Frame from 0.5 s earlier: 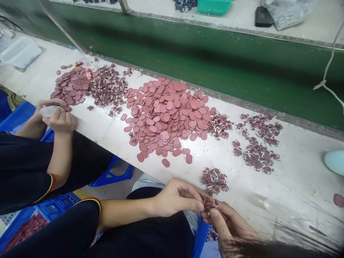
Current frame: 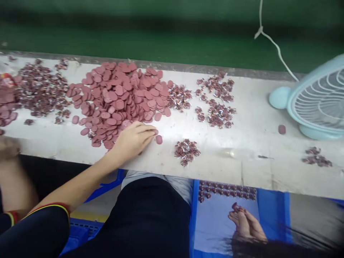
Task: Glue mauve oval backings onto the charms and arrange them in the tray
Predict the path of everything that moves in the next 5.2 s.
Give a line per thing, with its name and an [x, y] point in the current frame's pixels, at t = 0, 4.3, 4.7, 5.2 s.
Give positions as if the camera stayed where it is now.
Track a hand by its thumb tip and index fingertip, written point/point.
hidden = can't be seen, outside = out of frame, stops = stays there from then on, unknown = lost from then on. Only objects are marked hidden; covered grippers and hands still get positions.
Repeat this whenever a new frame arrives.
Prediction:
left hand: [153, 135]/[157, 136] [164, 165]/[174, 160] [163, 166]/[173, 161] [159, 163]/[169, 160]

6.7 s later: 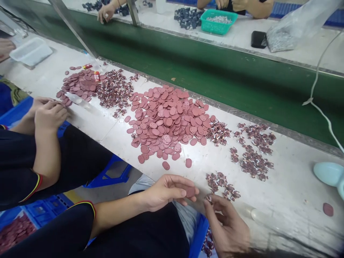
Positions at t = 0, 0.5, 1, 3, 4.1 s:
mauve oval backing: [190, 191] [202, 212] [203, 215] hidden hidden
dark red metal charm: [209, 199] [205, 214] [206, 215] outside hidden
mauve oval backing: hidden hidden hidden [193, 173] [204, 204]
left hand: [190, 194]/[194, 187] [201, 217]/[203, 204] [203, 219]/[195, 215] [197, 172]/[197, 169] [201, 202]/[205, 198]
right hand: [203, 199]/[204, 198] [206, 213]/[203, 208] [205, 210]/[205, 210] [218, 251]/outside [252, 252]/[247, 245]

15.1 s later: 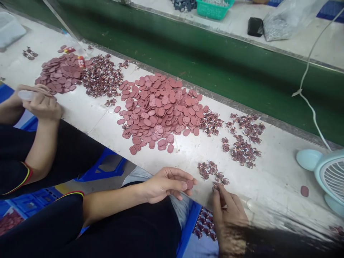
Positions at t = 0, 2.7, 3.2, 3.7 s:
dark red metal charm: [216, 186] hidden [222, 250] [207, 248]
left hand: [191, 188]/[192, 180] [175, 161]/[187, 153] [175, 147]/[176, 149] [184, 153]/[178, 149]

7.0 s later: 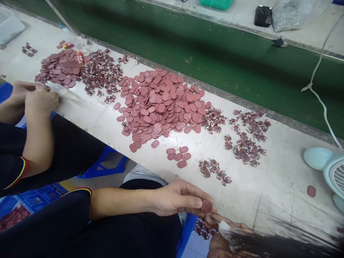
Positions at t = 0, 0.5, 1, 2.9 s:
mauve oval backing: [206, 206] [204, 203] [193, 186] [203, 199]
left hand: [204, 206]/[213, 203] [200, 201]/[210, 199] [193, 185]/[197, 184] [205, 205]/[197, 204]

